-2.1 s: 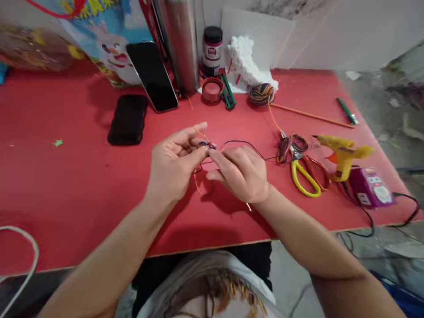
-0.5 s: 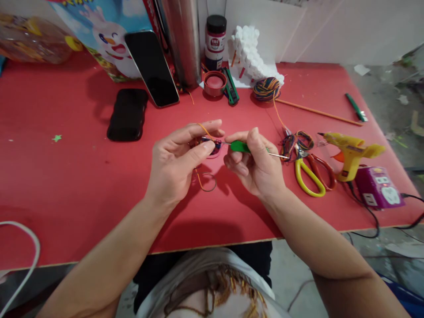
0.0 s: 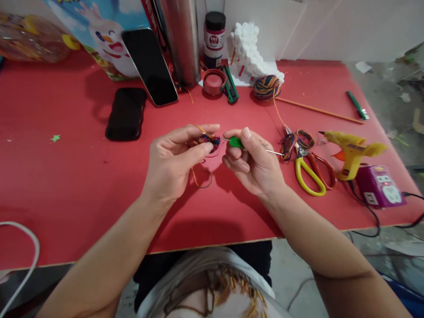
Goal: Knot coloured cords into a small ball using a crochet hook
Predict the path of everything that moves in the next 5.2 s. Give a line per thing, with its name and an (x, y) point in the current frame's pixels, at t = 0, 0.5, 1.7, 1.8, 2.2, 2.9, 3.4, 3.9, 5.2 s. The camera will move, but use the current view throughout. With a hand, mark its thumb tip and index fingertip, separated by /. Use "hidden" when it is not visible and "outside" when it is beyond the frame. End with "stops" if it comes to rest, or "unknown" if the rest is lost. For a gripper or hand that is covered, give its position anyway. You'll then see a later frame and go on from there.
green-handled crochet hook: (241, 143) (240, 143) (242, 144) (242, 144) (244, 161) (252, 158) (257, 158) (267, 156) (249, 153)
small knotted ball of coloured cords: (211, 142) (212, 144) (219, 146) (218, 147) (221, 147) (210, 149) (205, 148) (204, 157) (216, 149)
left hand: (215, 142)/(216, 129) (213, 145)/(213, 122) (219, 141)/(213, 119) (220, 141)/(212, 119) (224, 142)/(216, 121) (215, 144)/(208, 112) (213, 146)/(206, 114) (211, 155)/(213, 123) (226, 155)/(215, 115)
right hand: (245, 123)/(226, 135) (244, 122)/(225, 137) (247, 121)/(226, 136) (249, 122)/(226, 135) (231, 160)/(223, 143) (250, 147)/(229, 143) (255, 143)/(233, 146) (261, 132)/(239, 150) (233, 148)/(224, 136)

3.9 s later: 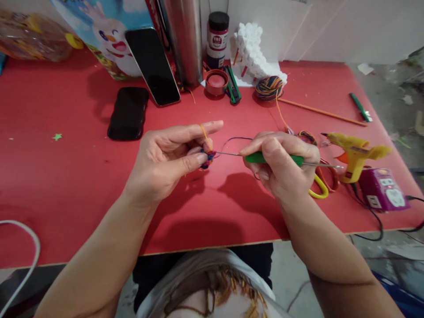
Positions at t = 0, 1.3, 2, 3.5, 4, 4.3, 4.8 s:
green-handled crochet hook: (272, 158) (253, 155) (254, 154) (246, 159) (245, 156) (245, 156) (235, 153)
small knotted ball of coloured cords: (207, 158) (219, 150) (217, 148) (214, 147) (215, 145) (214, 145) (212, 141)
left hand: (214, 156)/(216, 123) (229, 156)/(219, 116) (228, 152)/(217, 112) (227, 150)/(215, 113) (227, 148)/(214, 110) (227, 150)/(215, 113) (222, 142)/(208, 109)
right hand: (266, 133)/(243, 152) (236, 149)/(227, 136) (239, 149)/(231, 142) (229, 156)/(220, 146) (228, 155)/(219, 141) (231, 151)/(221, 142) (226, 156)/(218, 135)

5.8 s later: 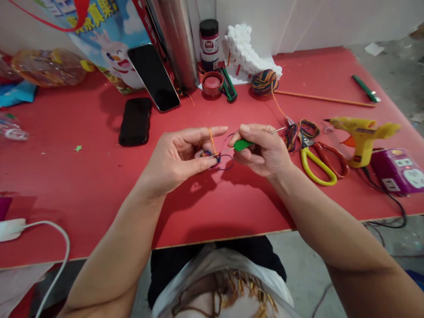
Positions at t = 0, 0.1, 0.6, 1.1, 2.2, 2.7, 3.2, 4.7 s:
green-handled crochet hook: (248, 142) (249, 143) (253, 143) (252, 142) (241, 148) (228, 170) (232, 172) (244, 146)
small knotted ball of coloured cords: (213, 158) (214, 160) (216, 163) (214, 161) (203, 143) (201, 139) (202, 141) (215, 153)
left hand: (220, 160)/(226, 128) (221, 163)/(229, 130) (217, 171)/(233, 137) (214, 166)/(229, 136) (212, 145)/(210, 124) (211, 139)/(206, 117) (211, 145)/(211, 121) (224, 154)/(225, 131)
right hand: (241, 122)/(235, 145) (240, 123)/(236, 145) (240, 129)/(242, 147) (236, 128)/(243, 145) (232, 133)/(219, 145) (208, 164)/(207, 147) (211, 171)/(205, 150) (238, 126)/(228, 145)

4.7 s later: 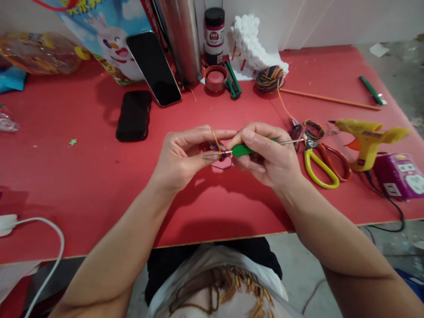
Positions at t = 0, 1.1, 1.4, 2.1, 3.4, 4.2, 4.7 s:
green-handled crochet hook: (252, 148) (242, 137) (241, 137) (245, 136) (246, 140) (247, 143) (249, 136)
small knotted ball of coloured cords: (220, 153) (218, 141) (217, 142) (219, 141) (222, 145) (219, 146) (221, 141)
left hand: (229, 155)/(232, 130) (227, 143)/(222, 121) (226, 144)/(218, 120) (225, 138)/(218, 115) (227, 140)/(219, 114) (226, 135)/(218, 106) (220, 135)/(217, 106)
right hand: (246, 126)/(234, 145) (244, 116)/(228, 131) (243, 116)/(227, 131) (246, 114)/(229, 129) (244, 125)/(231, 128) (243, 134)/(231, 136) (246, 122)/(233, 125)

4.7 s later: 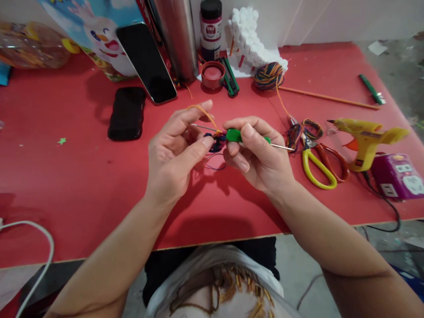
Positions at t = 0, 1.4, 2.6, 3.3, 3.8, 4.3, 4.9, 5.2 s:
green-handled crochet hook: (245, 137) (244, 139) (240, 140) (241, 142) (241, 142) (243, 141) (238, 153) (242, 147)
small knotted ball of coloured cords: (216, 142) (217, 142) (215, 141) (213, 138) (213, 140) (214, 139) (210, 143) (208, 138)
left hand: (214, 136)/(211, 105) (220, 135)/(212, 130) (219, 136)/(209, 118) (214, 131)/(206, 119) (215, 135)/(208, 115) (216, 131)/(204, 114) (218, 135)/(207, 118) (212, 131)/(201, 110)
right hand: (242, 122)/(229, 126) (242, 122)/(229, 128) (236, 122)/(224, 127) (230, 132)/(219, 128) (233, 133)/(221, 129) (241, 125)/(225, 127) (219, 155)/(211, 141) (232, 145)/(221, 124)

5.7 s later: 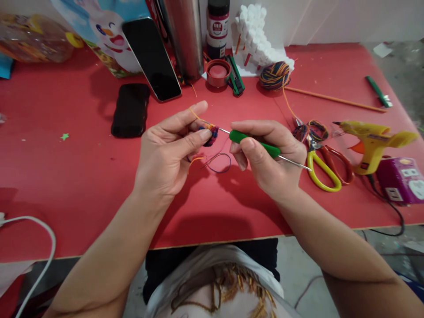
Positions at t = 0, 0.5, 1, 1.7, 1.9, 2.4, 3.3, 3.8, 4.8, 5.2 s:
green-handled crochet hook: (255, 144) (264, 141) (277, 140) (254, 133) (253, 135) (249, 140) (257, 155) (262, 152) (252, 156) (254, 152)
small knotted ball of coloured cords: (210, 134) (207, 133) (210, 139) (221, 137) (216, 132) (223, 146) (226, 142) (227, 139) (221, 140) (222, 139)
left hand: (214, 128)/(206, 104) (214, 128)/(203, 103) (218, 134)/(209, 108) (231, 138)/(218, 114) (227, 134)/(217, 109) (232, 142)/(223, 117) (237, 149)/(228, 108) (225, 135)/(222, 119) (229, 140)/(218, 106) (229, 142)/(212, 93)
right hand: (241, 145)/(235, 129) (250, 135)/(241, 127) (259, 131)/(251, 130) (260, 117)/(244, 122) (255, 120)/(242, 125) (249, 127)/(238, 135) (233, 155)/(227, 134) (240, 148)/(232, 125) (233, 155)/(224, 133) (239, 149)/(229, 131)

